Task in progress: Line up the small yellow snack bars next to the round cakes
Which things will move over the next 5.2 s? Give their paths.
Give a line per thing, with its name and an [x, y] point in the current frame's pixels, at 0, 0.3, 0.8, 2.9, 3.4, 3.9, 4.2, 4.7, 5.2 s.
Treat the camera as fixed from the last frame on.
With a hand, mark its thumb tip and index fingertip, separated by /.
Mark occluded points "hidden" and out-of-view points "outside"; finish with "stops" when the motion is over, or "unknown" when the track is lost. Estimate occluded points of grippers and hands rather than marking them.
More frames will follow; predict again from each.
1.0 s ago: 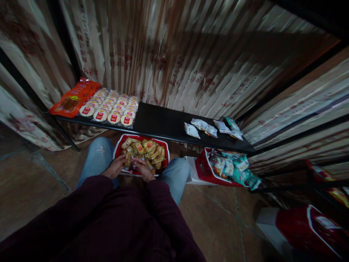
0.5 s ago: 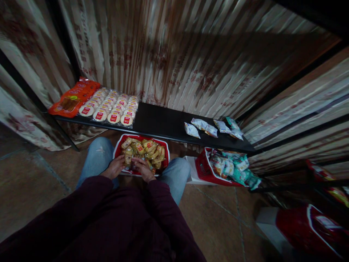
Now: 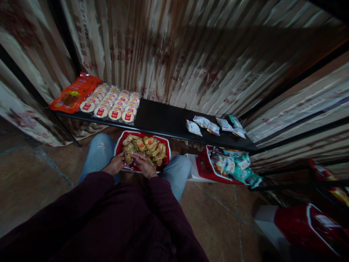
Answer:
small yellow snack bar: [128, 156] [128, 156] [130, 156] [133, 158] [136, 154] [143, 138] [148, 128] [152, 112] [152, 104]
left hand: [127, 159]/[129, 152] [127, 159]/[129, 154] [129, 155]/[130, 151] [132, 162]/[131, 164] [137, 157]/[135, 157] [142, 141]/[141, 139] [146, 131]/[146, 130] [148, 117]/[149, 113] [150, 107]/[150, 103]
right hand: [136, 159]/[134, 155] [136, 159]/[134, 154] [137, 158]/[135, 155] [136, 161]/[135, 164] [137, 159]/[135, 160] [145, 141]/[142, 140] [148, 132]/[148, 129] [152, 117]/[153, 114] [152, 107]/[152, 105]

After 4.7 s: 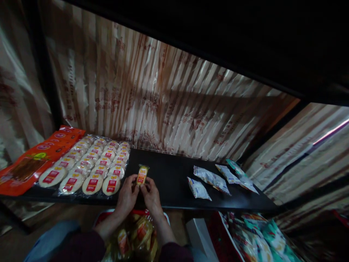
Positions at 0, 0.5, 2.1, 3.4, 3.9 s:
small yellow snack bar: [142, 175] [142, 158] [135, 148] stops
left hand: [137, 185]/[138, 178] [139, 166]/[140, 159] [139, 157]/[138, 154] [140, 159]/[136, 152] [140, 159]/[136, 152]
right hand: [142, 184]/[143, 178] [142, 165]/[142, 161] [137, 155]/[136, 153] [136, 152]/[135, 150] [136, 152]/[135, 149]

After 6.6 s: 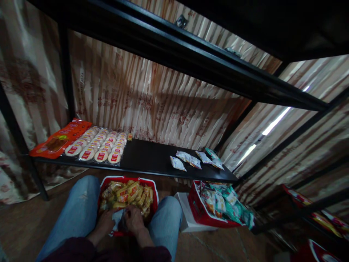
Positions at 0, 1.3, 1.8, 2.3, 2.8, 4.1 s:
left hand: [112, 225]/[119, 212] [112, 201]/[110, 202] [112, 199]/[111, 198] [114, 200]/[114, 197] [118, 204]/[120, 199] [115, 206]/[119, 199]
right hand: [128, 215]/[124, 210] [126, 207]/[125, 202] unknown

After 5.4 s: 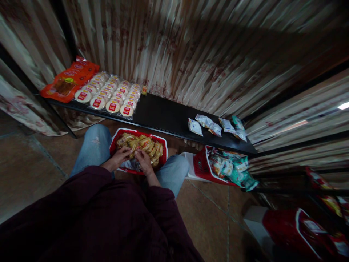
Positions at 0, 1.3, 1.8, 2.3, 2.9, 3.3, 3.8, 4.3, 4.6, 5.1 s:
small yellow snack bar: [133, 152] [138, 150] [138, 149] [146, 135] [151, 115] [153, 106] [150, 97] [148, 95] stops
left hand: [134, 151]/[131, 150] [135, 152]/[134, 149] [136, 151]/[136, 148] [143, 138]/[142, 136] [148, 118]/[149, 116] [149, 110]/[151, 106] [150, 101]/[152, 99] stops

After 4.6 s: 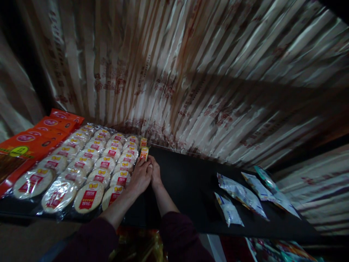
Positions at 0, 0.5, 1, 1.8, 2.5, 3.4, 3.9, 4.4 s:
left hand: [150, 166]/[152, 163] [150, 167]/[152, 162] [150, 166]/[151, 160] [151, 167]/[149, 159] [150, 167]/[151, 160] [160, 198]/[160, 186] outside outside
right hand: [148, 163]/[145, 157] [147, 162]/[144, 156] [147, 161]/[144, 155] [146, 160]/[146, 156] [148, 161]/[145, 159] [157, 186]/[150, 182] outside/[144, 238] outside

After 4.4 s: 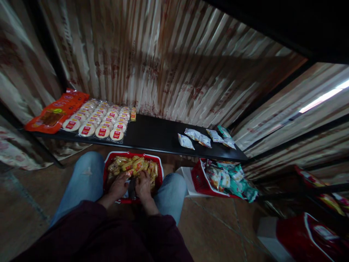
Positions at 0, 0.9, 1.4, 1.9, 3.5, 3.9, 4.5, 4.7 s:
small yellow snack bar: hidden hidden hidden [132, 178] [127, 177] [127, 176] [125, 175] [124, 175]
left hand: [125, 183]/[130, 176] [125, 176]/[124, 170] [121, 174]/[119, 175] [130, 181]/[129, 176] [120, 180]/[119, 175] [122, 181]/[120, 177] stops
right hand: [140, 179]/[139, 170] [132, 179]/[133, 169] [139, 172]/[137, 168] [136, 171]/[135, 169] [135, 174]/[135, 173] unknown

